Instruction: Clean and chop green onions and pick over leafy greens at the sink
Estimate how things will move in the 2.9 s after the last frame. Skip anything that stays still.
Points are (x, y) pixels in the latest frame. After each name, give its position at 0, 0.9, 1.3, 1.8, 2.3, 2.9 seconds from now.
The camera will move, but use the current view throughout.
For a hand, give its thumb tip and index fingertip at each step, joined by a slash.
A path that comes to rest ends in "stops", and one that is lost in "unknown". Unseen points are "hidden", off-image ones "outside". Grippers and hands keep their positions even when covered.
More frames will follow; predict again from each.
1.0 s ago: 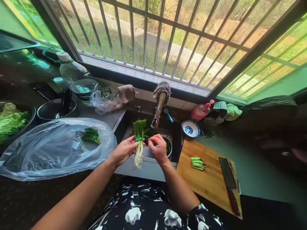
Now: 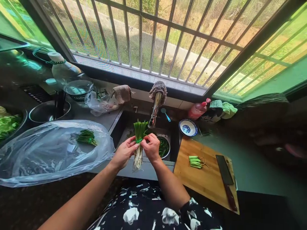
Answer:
bunch of green onions with white roots: (139, 141) (133, 140) (132, 138) (131, 139) (130, 139) (132, 141)
green binding band: (139, 141) (136, 137) (138, 137) (135, 137) (131, 138) (132, 139)
left hand: (141, 144)/(139, 136) (137, 143)/(135, 139) (135, 141)/(134, 139) (134, 141)/(132, 139) (133, 139)/(131, 139) (134, 140)/(133, 142)
right hand: (145, 140)/(143, 142) (144, 138)/(144, 138) (147, 137)/(149, 138) (144, 136)/(145, 137) (140, 136)/(142, 136) (138, 138)/(140, 136)

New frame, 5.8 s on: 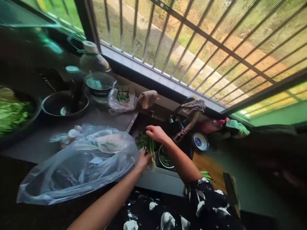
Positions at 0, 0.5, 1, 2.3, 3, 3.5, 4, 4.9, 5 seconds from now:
bunch of green onions with white roots: (149, 148) (163, 150) (165, 151) (154, 154) (153, 154) (152, 151) (153, 150) (156, 146) (156, 145)
left hand: (155, 153)/(152, 148) (166, 156)/(163, 150) (169, 157)/(165, 152) (161, 159)/(157, 156) (160, 154)/(157, 154) (157, 149)/(155, 149) (158, 147)/(157, 147) (164, 147)/(160, 145) (165, 148)/(161, 145)
right hand: (146, 132)/(145, 130) (165, 157)/(165, 156) (170, 157)/(168, 157) (169, 148)/(168, 149) (161, 153)/(162, 154) (169, 160)/(168, 158) (179, 158)/(180, 159) (168, 152)/(169, 152) (166, 152)/(166, 153)

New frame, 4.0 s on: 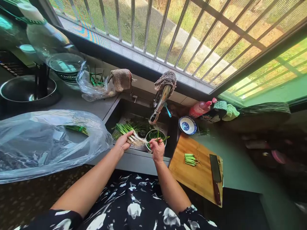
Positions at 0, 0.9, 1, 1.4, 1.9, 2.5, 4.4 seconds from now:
bunch of green onions with white roots: (128, 134) (129, 129) (129, 129) (127, 130) (131, 133) (131, 135) (115, 133)
left hand: (134, 132)/(133, 131) (137, 130)/(135, 129) (137, 131)/(136, 129) (136, 132)/(133, 131) (137, 135)/(136, 133) (137, 137)/(136, 135) (120, 131)/(120, 131)
right hand: (153, 140)/(155, 141) (144, 136)/(147, 136) (142, 135)/(143, 137) (140, 136)/(142, 136) (137, 143)/(137, 142) (136, 146)/(136, 145) (86, 79)/(87, 78)

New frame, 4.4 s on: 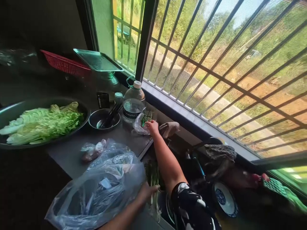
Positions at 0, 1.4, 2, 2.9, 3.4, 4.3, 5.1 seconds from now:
bunch of green onions with white roots: (154, 185) (150, 171) (165, 186) (188, 210) (198, 219) outside outside
left hand: (161, 185)/(159, 182) (158, 175)/(154, 171) unknown
right hand: (146, 123)/(147, 122) (164, 185)/(161, 186) (148, 131)/(145, 127) (194, 226)/(191, 210) outside/(199, 221) outside outside

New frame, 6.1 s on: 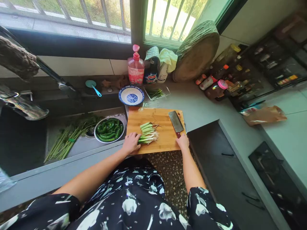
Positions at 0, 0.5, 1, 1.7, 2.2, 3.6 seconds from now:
bunch of green onions with white roots: (146, 137) (146, 139) (145, 139) (144, 140) (139, 142) (137, 119)
cleaver with reddish handle: (177, 125) (157, 139) (147, 146) (146, 143) (146, 139) (178, 130)
pile of cut green stalk ends: (148, 128) (148, 128) (148, 128) (148, 128) (148, 128) (150, 134)
left hand: (139, 144)/(141, 136) (142, 144)/(142, 139) (142, 145)/(143, 142) (142, 145)/(143, 142) (138, 144)/(139, 141) (132, 125)/(132, 121)
right hand: (179, 139)/(182, 136) (162, 158)/(161, 154) (151, 164)/(150, 165) (151, 158)/(152, 158) (154, 152)/(155, 155) (151, 137)/(144, 133)

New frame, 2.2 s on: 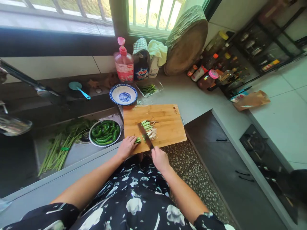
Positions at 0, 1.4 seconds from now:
bunch of green onions with white roots: (139, 140) (133, 117)
cleaver with reddish handle: (145, 136) (175, 123)
pile of cut green stalk ends: (147, 125) (148, 131)
left hand: (138, 143)/(139, 139) (129, 125)/(128, 120)
right hand: (155, 148)/(156, 150) (150, 133)/(142, 130)

